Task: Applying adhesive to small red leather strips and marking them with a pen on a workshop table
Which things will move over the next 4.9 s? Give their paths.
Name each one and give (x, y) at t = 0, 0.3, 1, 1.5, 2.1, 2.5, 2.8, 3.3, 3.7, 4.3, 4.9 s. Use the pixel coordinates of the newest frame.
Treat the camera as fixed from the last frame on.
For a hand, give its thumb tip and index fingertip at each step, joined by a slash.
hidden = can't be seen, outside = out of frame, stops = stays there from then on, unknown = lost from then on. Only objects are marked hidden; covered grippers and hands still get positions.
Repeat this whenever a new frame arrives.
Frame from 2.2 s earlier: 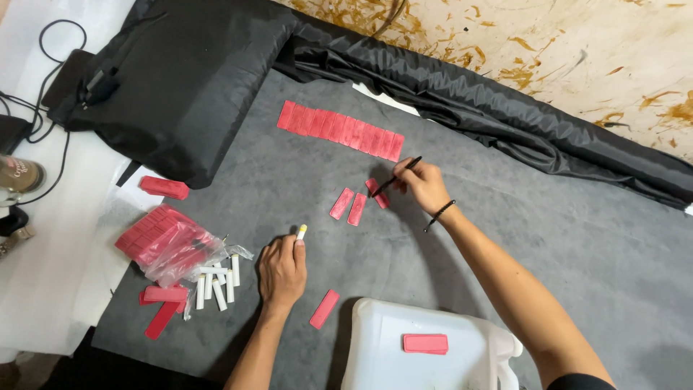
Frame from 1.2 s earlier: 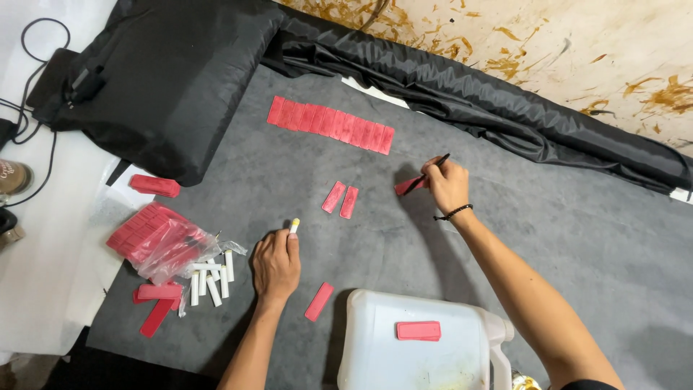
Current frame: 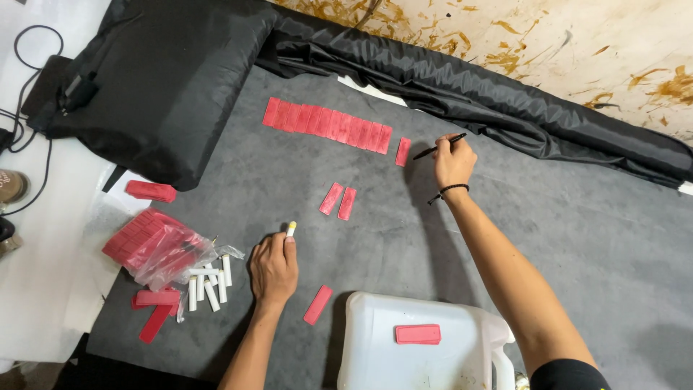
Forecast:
black pen: (440, 146) (431, 135) (429, 140) (422, 117) (425, 133) (427, 127) (419, 124) (367, 184) (380, 188) (421, 201) (440, 167)
red leather strip: (346, 204) (346, 204) (346, 204) (346, 204) (346, 204) (346, 204) (346, 204) (347, 204) (366, 202) (402, 195) (414, 152)
right hand: (441, 141)/(436, 144) (434, 130)/(429, 134) (432, 134)/(425, 138) (425, 112)/(420, 116) (428, 126)/(423, 131) (430, 122)/(426, 124) (422, 118)/(417, 120) (368, 180)/(363, 186) (381, 182)/(377, 187) (421, 198)/(416, 200) (442, 165)/(436, 166)

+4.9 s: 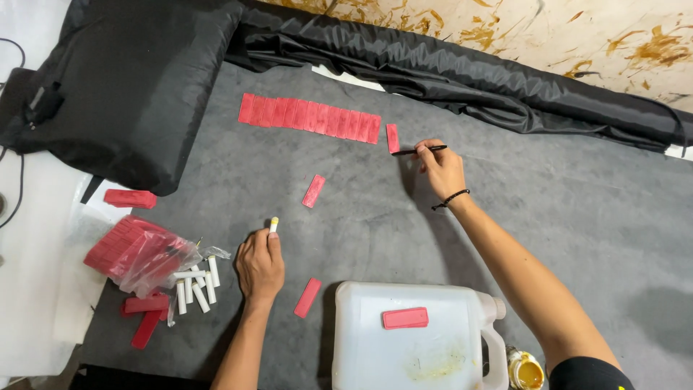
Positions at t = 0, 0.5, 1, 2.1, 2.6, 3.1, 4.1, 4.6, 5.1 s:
black pen: (419, 151) (429, 136) (413, 128) (414, 126) (406, 130) (314, 186) (369, 177) (355, 169) (411, 157)
red leather strip: (313, 191) (313, 191) (313, 191) (313, 191) (313, 191) (313, 195) (344, 176) (344, 177) (372, 173)
right hand: (420, 148)/(415, 150) (431, 132)/(426, 134) (415, 125)/(411, 126) (421, 119)/(413, 128) (412, 126)/(404, 132) (315, 186)/(308, 185) (370, 175)/(364, 178) (358, 167)/(351, 167) (414, 156)/(407, 156)

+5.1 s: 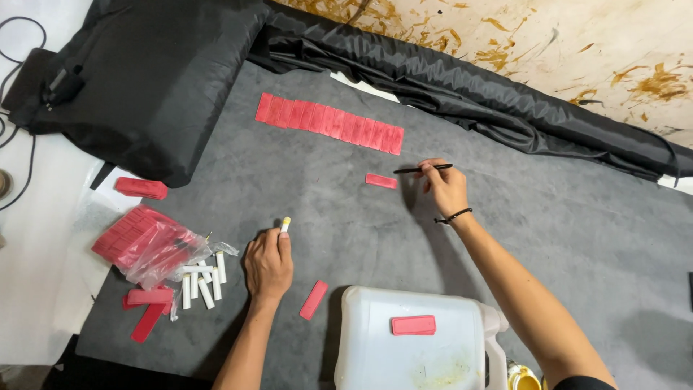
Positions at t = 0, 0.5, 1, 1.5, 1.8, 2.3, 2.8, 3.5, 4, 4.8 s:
black pen: (422, 168) (383, 181) (436, 182) (469, 178) (467, 166) (462, 164) (448, 154) (451, 145) (443, 141) (462, 286)
red leather strip: (381, 181) (381, 180) (421, 180) (433, 179) (427, 170) (418, 156) (413, 145) (411, 144) (407, 142) (405, 145)
right hand: (426, 167)/(419, 167) (386, 185)/(380, 181) (437, 179)/(430, 181) (473, 174)/(464, 177) (470, 162)/(462, 164) (466, 162)/(458, 163) (450, 152)/(443, 153) (453, 143)/(445, 144) (447, 138)/(440, 141) (463, 255)/(452, 282)

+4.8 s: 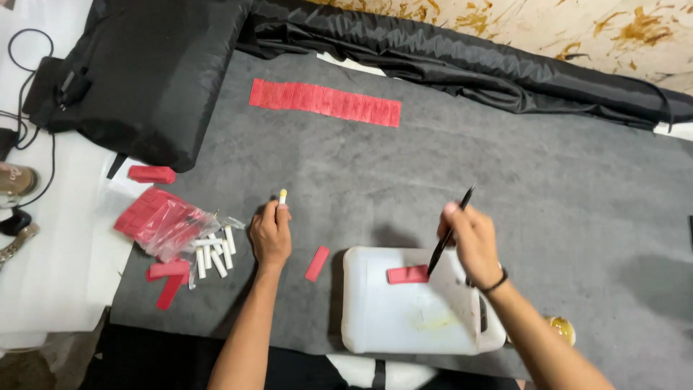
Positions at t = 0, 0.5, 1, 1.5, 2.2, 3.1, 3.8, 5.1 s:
black pen: (449, 232) (293, 275) (255, 274) stops
white glue applicator with yellow tip: (283, 198) (246, 240) (336, 321) (479, 364) (540, 368) (564, 349) (551, 363) outside
red leather strip: (408, 274) (408, 274) (408, 274) (408, 274) (429, 302) (444, 318) stops
left hand: (282, 206)/(284, 211) (245, 250)/(258, 250) (331, 330)/(343, 313) (408, 315)/(408, 293) (422, 316)/(424, 297) (430, 325)/(432, 315) (428, 324)/(431, 314) (419, 320)/(425, 313)
right hand: (450, 205)/(442, 232) (278, 284)/(299, 285) (339, 347)/(337, 324) (493, 378)/(486, 369) (560, 382)/(556, 372) (580, 353)/(575, 349) (566, 361)/(563, 360) outside

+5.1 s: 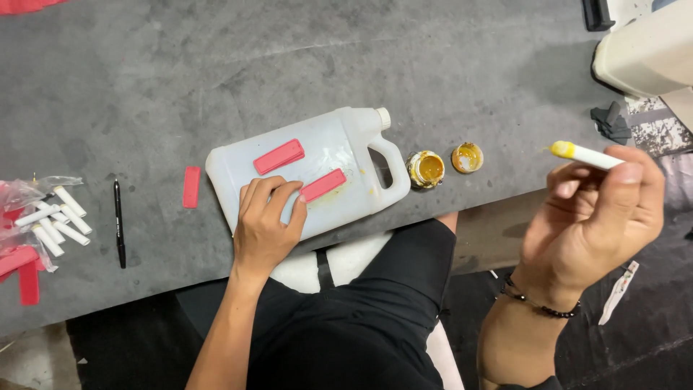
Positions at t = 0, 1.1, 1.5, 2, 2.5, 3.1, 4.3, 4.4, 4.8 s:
white glue applicator with yellow tip: (590, 158) (308, 200) (320, 195) (304, 196) (302, 197) (318, 202) (349, 178) (344, 171) (326, 179)
left hand: (296, 195)/(299, 185) (271, 190)/(286, 179) (261, 192)/(281, 178) stops
right hand: (634, 167)/(610, 160) (307, 200)/(305, 194) (322, 195)/(321, 190) (308, 196)/(305, 190) (305, 196)/(299, 192) (320, 202)/(318, 198) (352, 173)/(349, 169) (347, 170)/(343, 167) (322, 176)/(320, 171)

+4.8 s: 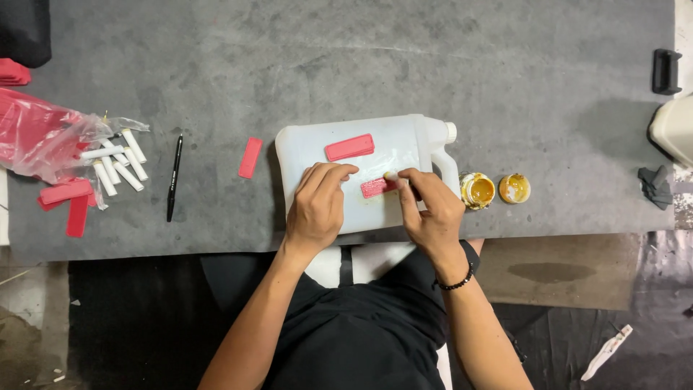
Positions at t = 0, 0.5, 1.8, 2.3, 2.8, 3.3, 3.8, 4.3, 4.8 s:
white glue applicator with yellow tip: (398, 180) (408, 179) (404, 192) (384, 192) (403, 189) (412, 177) (414, 192) (439, 195) (440, 184)
left hand: (328, 179)/(356, 169) (328, 179)/(355, 169) (327, 180)/(356, 168) (327, 180)/(356, 167) (326, 179)/(355, 167) (329, 179)/(357, 169) (330, 181)/(357, 170) (350, 194)/(364, 188) (368, 199)/(375, 191)
right hand: (395, 176)/(394, 171) (408, 178)/(407, 172) (405, 190)/(402, 186) (386, 190)/(382, 184) (408, 192)/(403, 187) (418, 177)/(415, 172) (422, 192)/(419, 188) (457, 201)/(450, 194) (457, 190)/(453, 181)

